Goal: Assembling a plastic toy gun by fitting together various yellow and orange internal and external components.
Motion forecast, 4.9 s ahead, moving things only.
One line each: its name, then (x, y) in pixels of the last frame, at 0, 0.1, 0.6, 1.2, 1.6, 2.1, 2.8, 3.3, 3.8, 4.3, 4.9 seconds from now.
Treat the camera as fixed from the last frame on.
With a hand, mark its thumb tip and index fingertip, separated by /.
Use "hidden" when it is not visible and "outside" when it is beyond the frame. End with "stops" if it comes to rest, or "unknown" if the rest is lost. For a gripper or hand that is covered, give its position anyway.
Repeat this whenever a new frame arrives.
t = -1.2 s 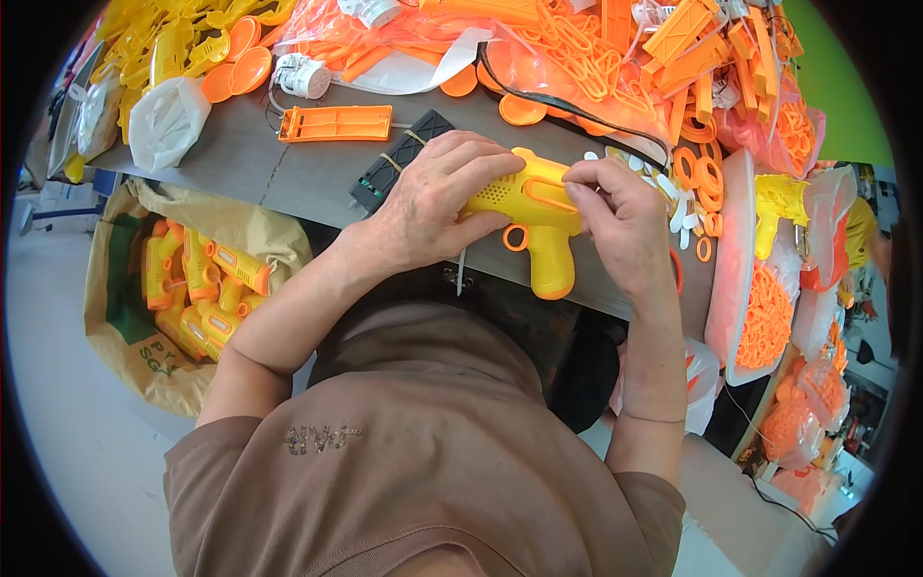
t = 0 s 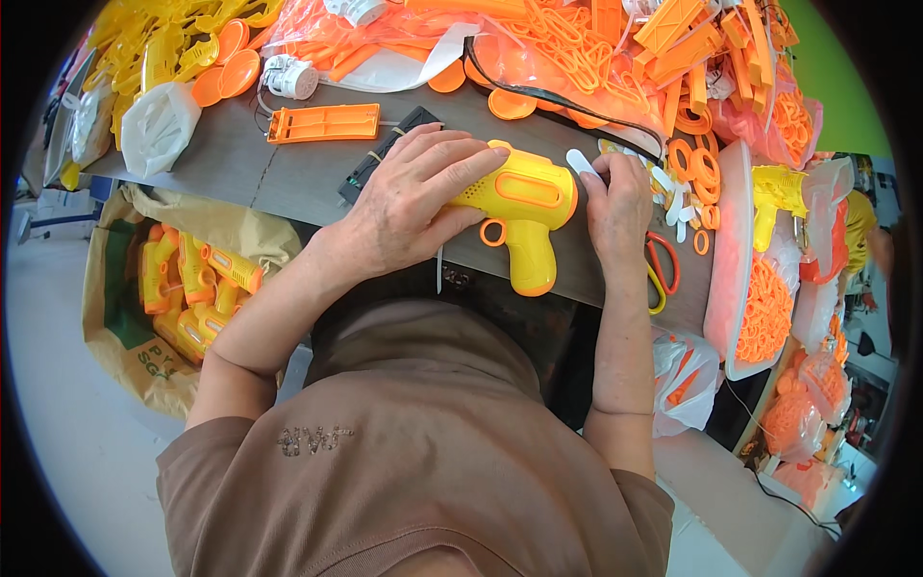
yellow oval Bubble sticker: hidden hidden hidden (564, 228) (548, 215) (571, 207) (594, 201) (583, 194) (534, 191) stops
left hand: (471, 209)/(506, 149) (469, 209)/(506, 150) (481, 205)/(508, 144) (545, 220)/(553, 189) (519, 220)/(526, 173) (509, 293)/(500, 285) (477, 210)/(506, 182) (458, 215)/(505, 189) (460, 213)/(512, 189) (453, 216)/(513, 191) (455, 220)/(512, 193)
right hand: (587, 173)/(601, 169) (587, 167)/(601, 168) (614, 166)/(615, 154) (580, 222)/(575, 217) (569, 247)/(601, 190) (524, 300)/(529, 285) (604, 223)/(629, 192) (594, 215)/(615, 165) (555, 207)/(573, 152) (565, 193)/(560, 167) (538, 204)/(552, 176)

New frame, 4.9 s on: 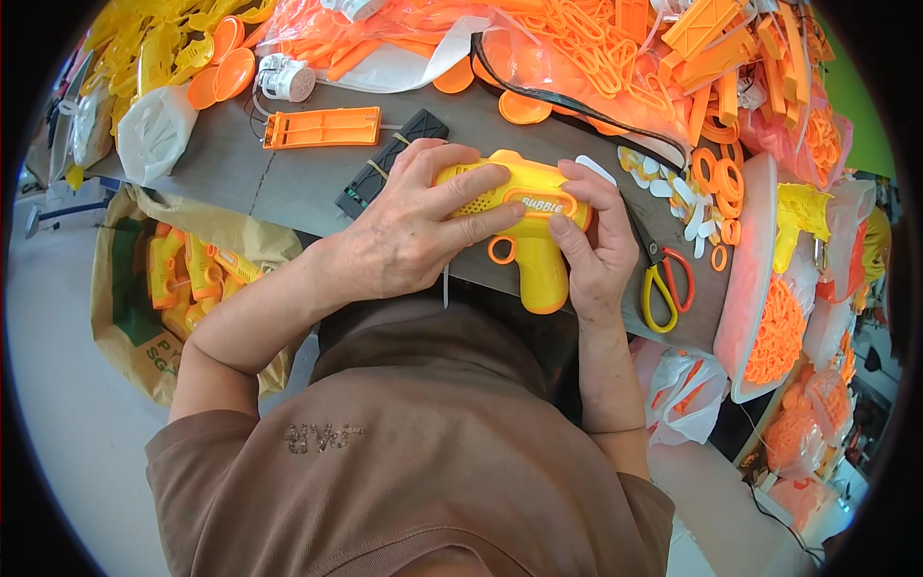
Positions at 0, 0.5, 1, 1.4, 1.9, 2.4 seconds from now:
yellow toy bubble gun: (522, 209) (523, 211) (523, 211) (532, 228) (379, 346) (161, 296)
yellow oval Bubble sticker: (541, 205) (542, 208) (540, 206) (560, 219) hidden hidden
left hand: (460, 233)/(521, 209) (459, 234)/(524, 211) (460, 233)/(523, 212) (503, 251)/(539, 169) (383, 388)/(412, 303) (150, 289)/(137, 284)
right hand: (549, 219)/(565, 190) (575, 203)/(566, 190) (572, 202)/(570, 174) (588, 221)/(596, 170) (411, 359)/(404, 291) (422, 337)/(405, 289)

